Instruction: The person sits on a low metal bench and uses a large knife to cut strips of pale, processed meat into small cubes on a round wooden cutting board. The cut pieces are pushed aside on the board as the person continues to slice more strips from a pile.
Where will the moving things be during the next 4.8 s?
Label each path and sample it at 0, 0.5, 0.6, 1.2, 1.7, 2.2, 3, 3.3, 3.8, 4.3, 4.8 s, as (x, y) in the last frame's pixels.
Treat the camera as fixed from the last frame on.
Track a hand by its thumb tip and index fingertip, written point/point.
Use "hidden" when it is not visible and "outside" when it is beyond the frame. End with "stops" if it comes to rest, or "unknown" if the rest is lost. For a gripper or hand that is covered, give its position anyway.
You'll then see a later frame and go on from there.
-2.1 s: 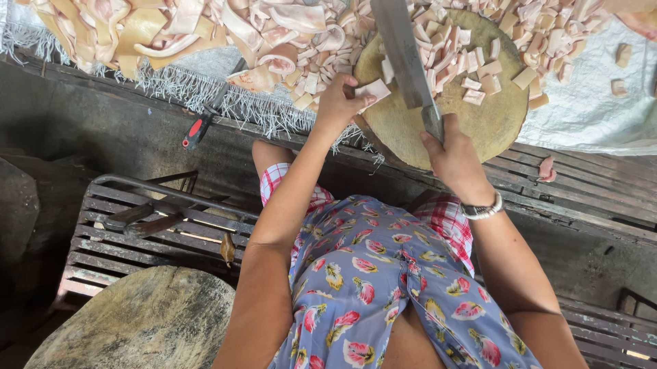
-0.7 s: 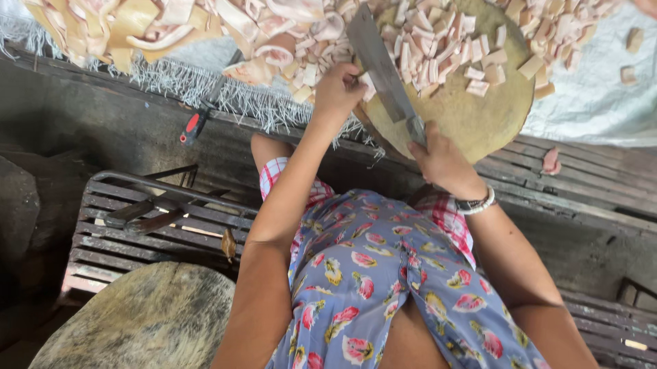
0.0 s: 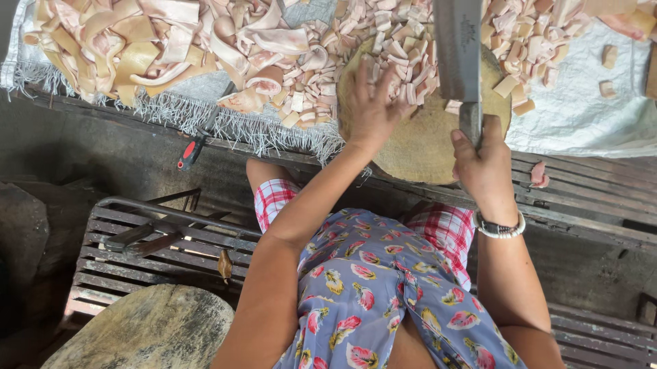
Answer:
large steel cleaver: (461, 62) (510, 7) outside outside (439, 26) (389, 90) (411, 82) (415, 82) (406, 86) (430, 68) (430, 68)
flat pale meat strip: hidden hidden hidden hidden hidden (318, 52) (343, 41) (374, 105) (368, 104) stops
bunch of small meat cubes: (409, 64) (448, 10) outside outside hidden hidden hidden hidden hidden hidden hidden
left hand: (406, 103)/(391, 64) (455, 70)/(462, 24) (459, 53)/(466, 8) (450, 15)/outside (342, 45)/(319, 32) (303, 22)/(301, 40) (345, 59)/(346, 39) (341, 112)/(355, 106) (352, 123)/(349, 110) stops
right hand: (455, 132)/(468, 126) (493, 81)/(508, 77) (498, 69)/(511, 66) (511, 64)/(526, 59) (443, 115)/(452, 108) (404, 158)/(412, 152) (428, 151)/(433, 143) (431, 150)/(435, 145) (427, 167)/(443, 158) (436, 152)/(447, 142) (440, 145)/(452, 132)

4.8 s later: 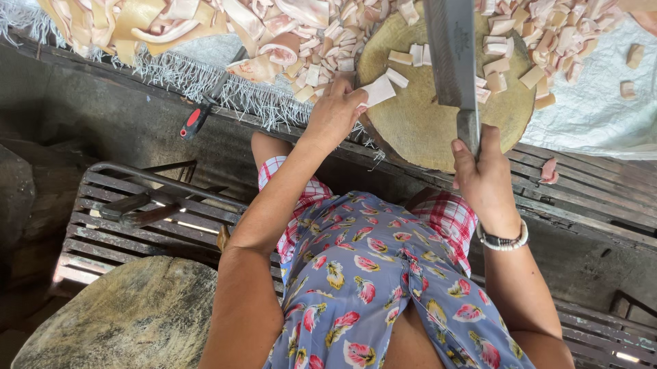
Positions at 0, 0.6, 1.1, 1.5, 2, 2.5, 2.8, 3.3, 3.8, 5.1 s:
large steel cleaver: (454, 62) (427, 68) (410, 76) (399, 92) (425, 65) (437, 60) (404, 77) (393, 93) (447, 49) (445, 8)
flat pale meat strip: (376, 91) (373, 91) (375, 88) (376, 93) (378, 88) (379, 89) (378, 87) (377, 95) (387, 80) (387, 80)
left hand: (364, 108)/(363, 100) (358, 106)/(359, 98) (368, 107)/(368, 96) (372, 111)/(365, 94) (375, 109)/(366, 92) (371, 103)/(364, 92) (372, 103)/(363, 92) (367, 93)/(353, 84) (366, 61)/(368, 57) outside
right hand: (455, 144)/(469, 132) (446, 151)/(458, 140) (438, 156)/(448, 150) (420, 161)/(438, 152) (432, 148)/(449, 138) (446, 149)/(461, 138) (430, 149)/(447, 138) (418, 163)/(436, 150) (452, 138)/(462, 133) (447, 108)/(454, 105)

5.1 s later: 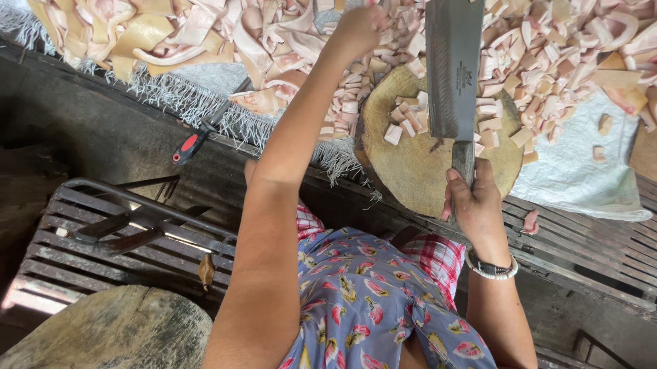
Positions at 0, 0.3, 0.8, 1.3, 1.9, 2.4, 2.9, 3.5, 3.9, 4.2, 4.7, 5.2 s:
large steel cleaver: (454, 82) (416, 70) (392, 64) (401, 138) (429, 139) (477, 126) (421, 139) (416, 146) (415, 147) (416, 147) (466, 122) (439, 127)
wide pale meat strip: (306, 45) (306, 45) (319, 48) (320, 46) (366, 139) (363, 139) (364, 137) (354, 117) (348, 117) (336, 97) (367, 130) (364, 139)
left hand: (373, 36)/(385, 22) (350, 114)/(355, 82) (306, 36)/(282, 18) (301, 43)/(288, 20) (340, 145)/(345, 127) (351, 144)/(341, 128) (353, 145)/(345, 129) (338, 127)/(336, 115) (335, 129)/(335, 100) (326, 122)/(321, 90) (354, 134)/(353, 120) (353, 142)/(357, 127)
right hand: (450, 172)/(456, 168) (423, 152)/(431, 149) (407, 142)/(414, 137) (422, 214)/(427, 205) (437, 215)/(443, 210) (461, 208)/(477, 199) (431, 214)/(438, 212) (426, 220)/(433, 214) (425, 222)/(436, 205) (424, 225)/(435, 211) (452, 204)/(470, 187) (440, 205)/(447, 201)

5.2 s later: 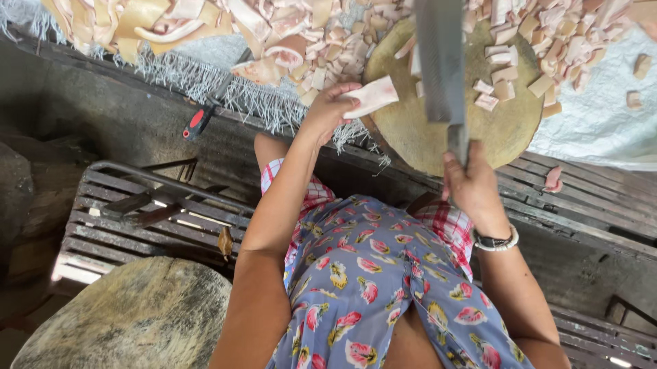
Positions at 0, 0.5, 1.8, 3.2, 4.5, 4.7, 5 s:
large steel cleaver: (442, 70) (399, 82) (395, 92) (392, 73) (405, 85) (430, 69) (448, 68)
wide pale meat strip: (369, 97) (365, 88) (368, 96) (378, 113) (377, 97) stops
left hand: (357, 101)/(360, 86) (358, 100)/(358, 86) (364, 100)/(356, 85) (377, 119)/(373, 104) (367, 106)/(364, 93) (367, 102)/(363, 89) (366, 103)/(355, 92)
right hand: (447, 154)/(456, 150) (421, 161)/(439, 146) (419, 166)/(436, 151) (413, 140)/(428, 132) (431, 156)/(444, 149) (444, 147)/(453, 140) (433, 151)/(452, 138)

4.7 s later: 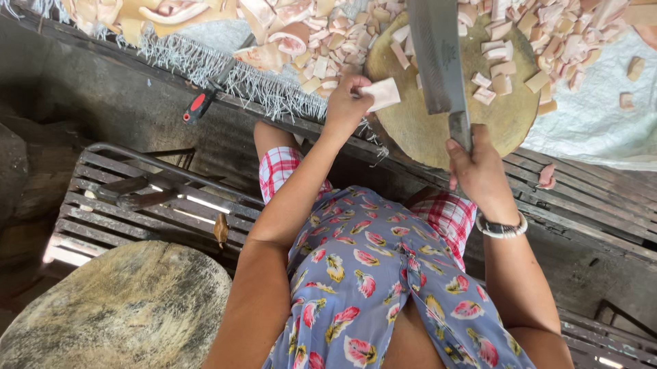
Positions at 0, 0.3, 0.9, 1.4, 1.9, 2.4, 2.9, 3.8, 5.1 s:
large steel cleaver: (438, 64) (458, 62) (411, 61) (399, 82) (427, 83) (420, 102) (404, 71) (406, 76) (414, 71)
wide pale meat strip: (379, 95) (378, 93) (382, 79) (381, 80) (396, 77) (388, 86) (378, 87) (378, 84) (375, 75)
left hand: (371, 97)/(367, 83) (370, 97)/(359, 85) (375, 95)/(363, 64) (376, 99)/(369, 73) (388, 96)/(384, 66) (382, 102)/(379, 78) (378, 101)/(372, 79) (381, 101)/(376, 76) (381, 90)/(380, 74)
right hand: (449, 144)/(458, 138) (438, 147)/(458, 135) (434, 140)/(448, 132) (436, 162)/(451, 146) (445, 168)/(461, 153) (448, 180)/(467, 164) (431, 146)/(446, 140) (434, 156)/(444, 146) (433, 153)/(444, 148)

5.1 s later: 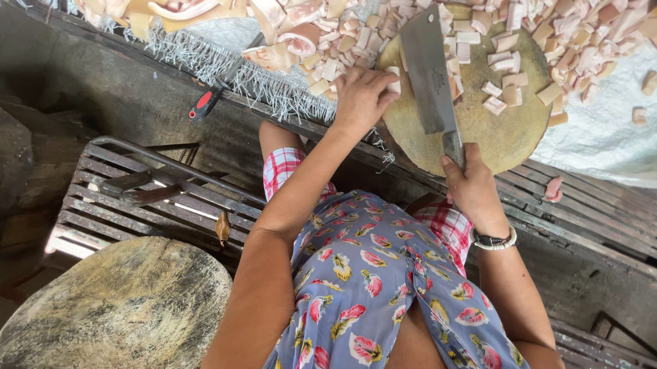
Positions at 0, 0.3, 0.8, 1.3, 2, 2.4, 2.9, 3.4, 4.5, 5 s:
large steel cleaver: (429, 78) (416, 65) (431, 70) (426, 76) (422, 79) (448, 67) (424, 81) (420, 83) (470, 64) (453, 67)
long pink meat strip: (300, 41) (301, 39) (308, 10) (387, 77) (378, 85) (381, 81) (374, 92) (383, 95) (394, 83) (399, 87)
left hand: (393, 94)/(393, 79) (328, 47)/(306, 45) (317, 8)/(317, 9) (375, 90)/(382, 86) (356, 104)/(349, 89) (357, 93)/(355, 81) (353, 99)/(352, 86) (367, 104)/(365, 91) (385, 97)/(375, 71) (391, 96)/(384, 73)
right hand: (443, 161)/(454, 156) (436, 157)/(451, 145) (447, 151)/(460, 140) (446, 156)/(456, 146) (438, 161)/(455, 150) (454, 150)/(471, 138) (439, 155)/(454, 147) (437, 153)/(456, 138) (465, 148)/(484, 139) (459, 152)/(471, 144)

